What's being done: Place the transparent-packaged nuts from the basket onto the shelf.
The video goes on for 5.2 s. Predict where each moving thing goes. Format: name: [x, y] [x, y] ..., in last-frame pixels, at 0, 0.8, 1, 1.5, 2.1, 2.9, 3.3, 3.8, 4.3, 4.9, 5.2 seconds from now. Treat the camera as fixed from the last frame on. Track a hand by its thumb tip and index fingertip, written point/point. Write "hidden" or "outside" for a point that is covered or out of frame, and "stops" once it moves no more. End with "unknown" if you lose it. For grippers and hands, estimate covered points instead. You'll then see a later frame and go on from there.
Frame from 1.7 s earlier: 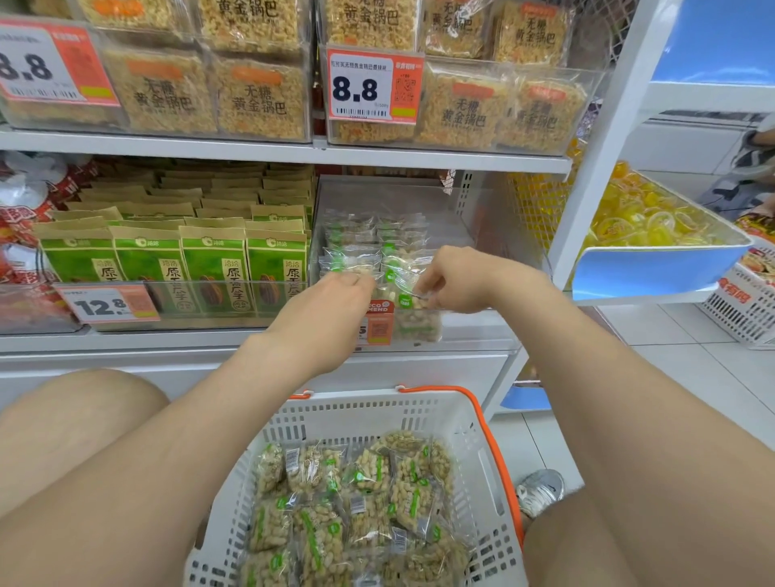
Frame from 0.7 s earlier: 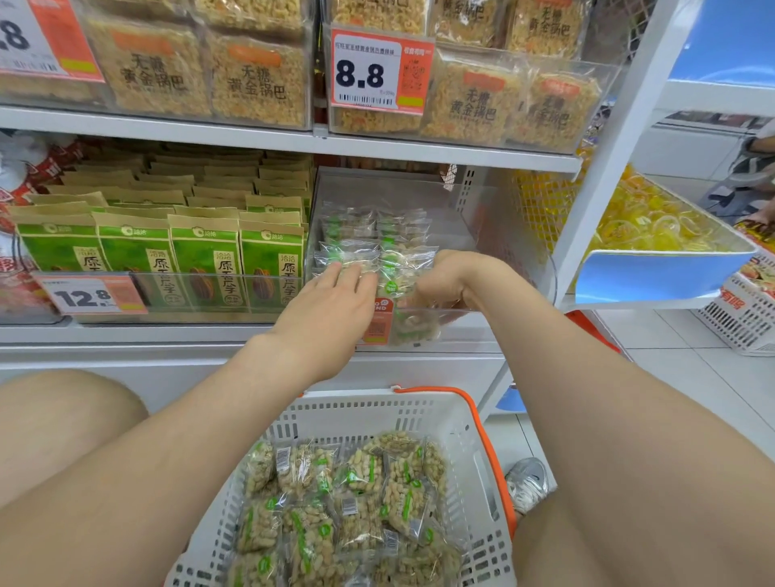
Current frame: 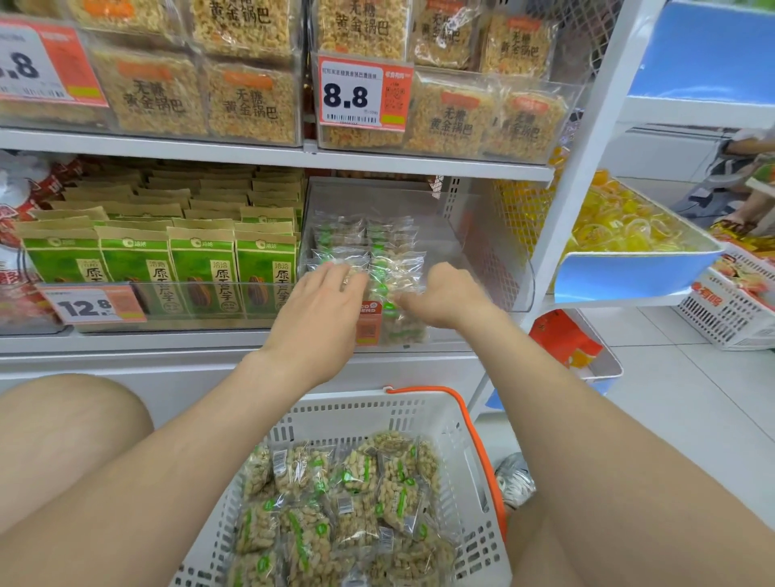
clear nut packet with green label: [354, 520] [354, 520] [354, 520] [346, 502] [348, 426] [435, 242] [445, 244] [426, 237] stops
left hand: [342, 316]/[361, 278] [339, 469]/[341, 469] [327, 470]/[329, 475] [324, 449]/[347, 453] [315, 426]/[340, 408] [406, 277]/[398, 241] [418, 243]/[394, 229] [410, 250]/[400, 235] [413, 242]/[404, 235] [392, 353]/[361, 355] [363, 424]/[355, 419]
right hand: [394, 294]/[430, 290] [428, 472]/[414, 471] [405, 515]/[386, 492] [371, 550]/[335, 518] [367, 447]/[365, 424] [443, 260]/[439, 222] [460, 245]/[458, 234] [432, 231]/[453, 200] [442, 236]/[452, 204] [414, 316]/[427, 325] [415, 434]/[419, 437]

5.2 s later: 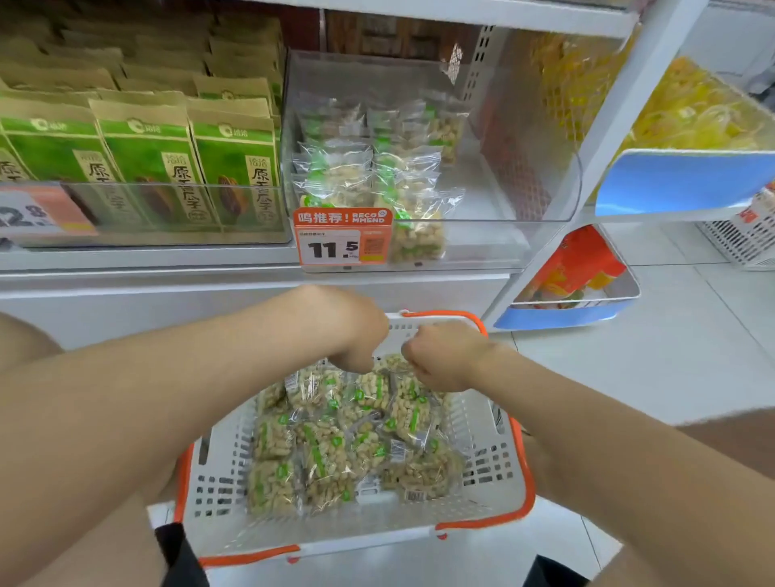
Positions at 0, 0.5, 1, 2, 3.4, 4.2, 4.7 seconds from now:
clear nut packet with green label: [411, 410] [405, 411] [377, 370] [425, 185] [447, 151] [447, 143] [446, 140]
left hand: [366, 353]/[357, 346] [368, 343]/[361, 346] [332, 358]/[361, 337] [395, 154]/[406, 185] [437, 165]/[415, 143] [429, 152]/[406, 156] [417, 248]/[373, 260]
right hand: [421, 360]/[426, 364] [422, 455]/[398, 439] [383, 352]/[370, 363] [459, 214]/[455, 147] [464, 136]/[451, 123] [458, 138]/[473, 135] [427, 223]/[438, 240]

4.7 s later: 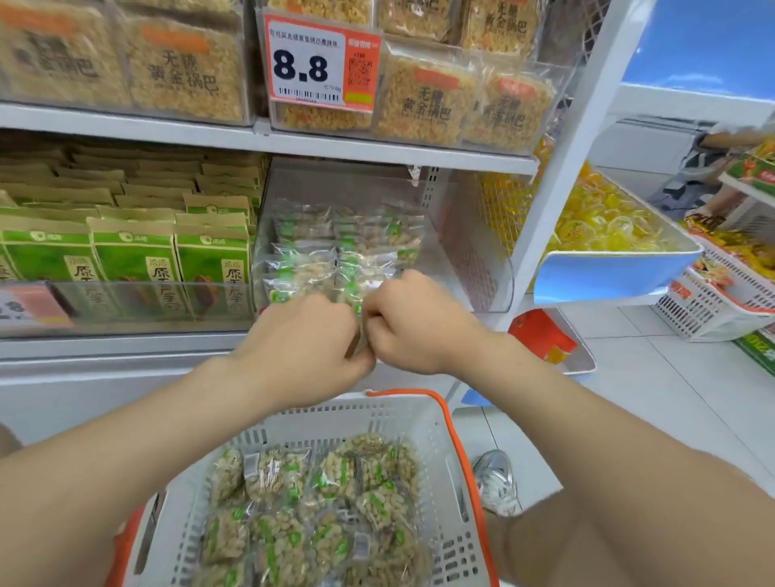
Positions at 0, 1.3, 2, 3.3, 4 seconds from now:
clear nut packet with green label: hidden [372, 498] [363, 388] [409, 272] [405, 262]
left hand: [369, 345]/[328, 356] [334, 467]/[328, 467] [350, 334]/[318, 361] [380, 299]/[369, 266] [361, 310]/[362, 288]
right hand: [377, 323]/[387, 337] [404, 507]/[394, 517] [379, 346]/[377, 341] [414, 264]/[431, 250] [426, 247]/[420, 229]

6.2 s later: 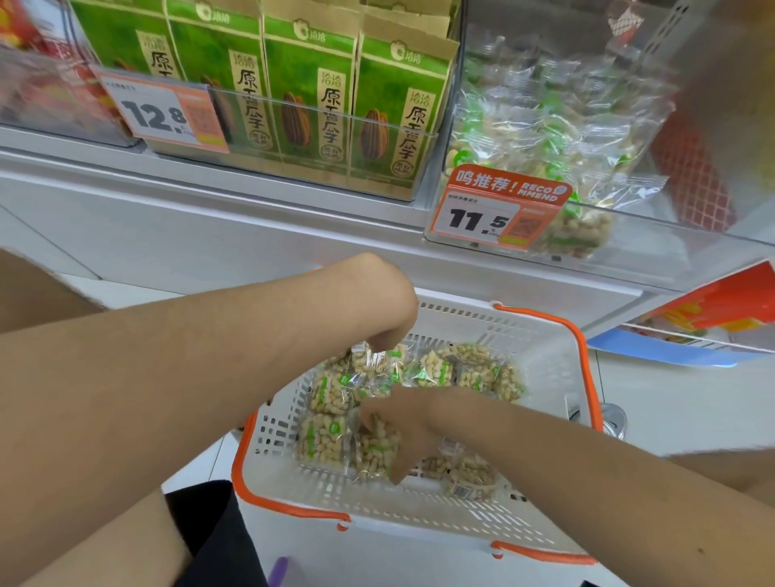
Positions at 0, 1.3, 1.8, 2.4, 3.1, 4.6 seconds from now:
clear nut packet with green label: [379, 447] [687, 79] [731, 64] [671, 156] [636, 152] [648, 155]
left hand: [373, 319]/[364, 322] [624, 54]/[637, 21] [671, 1]/outside [624, 144]/[602, 135] [617, 159]/[588, 157] [595, 272]/[535, 273]
right hand: [398, 474]/[373, 426] outside/[694, 56] outside/[693, 57] [687, 120]/[710, 116] [644, 142]/[671, 133] [634, 275]/[639, 295]

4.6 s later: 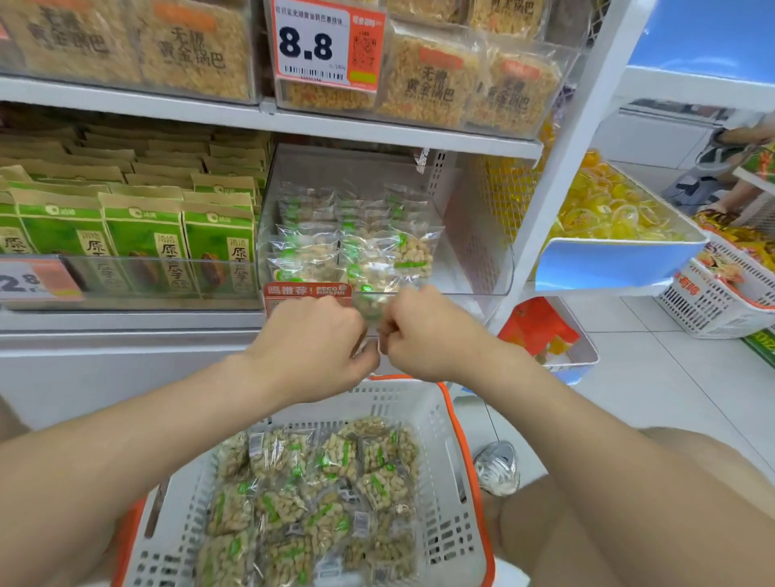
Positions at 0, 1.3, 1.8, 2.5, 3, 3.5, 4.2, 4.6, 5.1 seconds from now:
clear nut packet with green label: [390, 551] [364, 550] [361, 458] [372, 282] [374, 246] [401, 197] [410, 260] stops
left hand: [374, 340]/[335, 349] [292, 472]/[289, 481] [350, 481]/[336, 420] [357, 258]/[369, 294] [369, 212]/[366, 235] [363, 214]/[363, 195] [386, 278]/[367, 272] [386, 274]/[388, 242] [395, 279]/[391, 247]
right hand: [400, 336]/[405, 349] [389, 534]/[387, 540] [371, 413]/[373, 426] [414, 201]/[414, 250] [401, 201]/[386, 173] [425, 211]/[415, 165] [429, 265]/[436, 238] [413, 272]/[437, 253] [421, 260]/[435, 247]

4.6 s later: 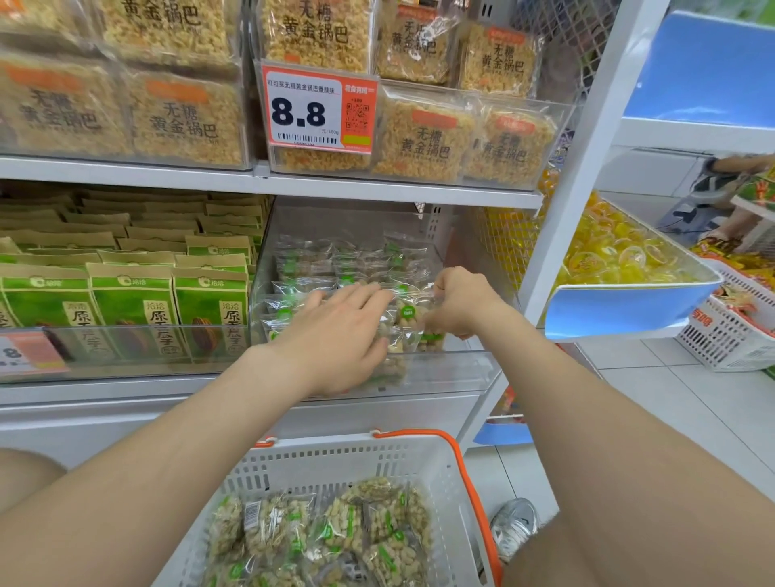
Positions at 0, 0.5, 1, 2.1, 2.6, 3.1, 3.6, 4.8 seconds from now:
clear nut packet with green label: outside outside outside outside outside [311, 513] [362, 381] [413, 320]
left hand: [387, 332]/[388, 296] [397, 337]/[391, 299] [395, 337]/[381, 317] [279, 530]/[274, 538] [282, 517]/[280, 525] [309, 554]/[308, 466] [370, 385]/[355, 385] [378, 325]/[382, 336]
right hand: [416, 324]/[439, 303] [423, 311]/[438, 296] [429, 301]/[461, 297] outside/[340, 573] outside [330, 467]/[333, 457] [376, 345]/[380, 342] [423, 338]/[417, 315]

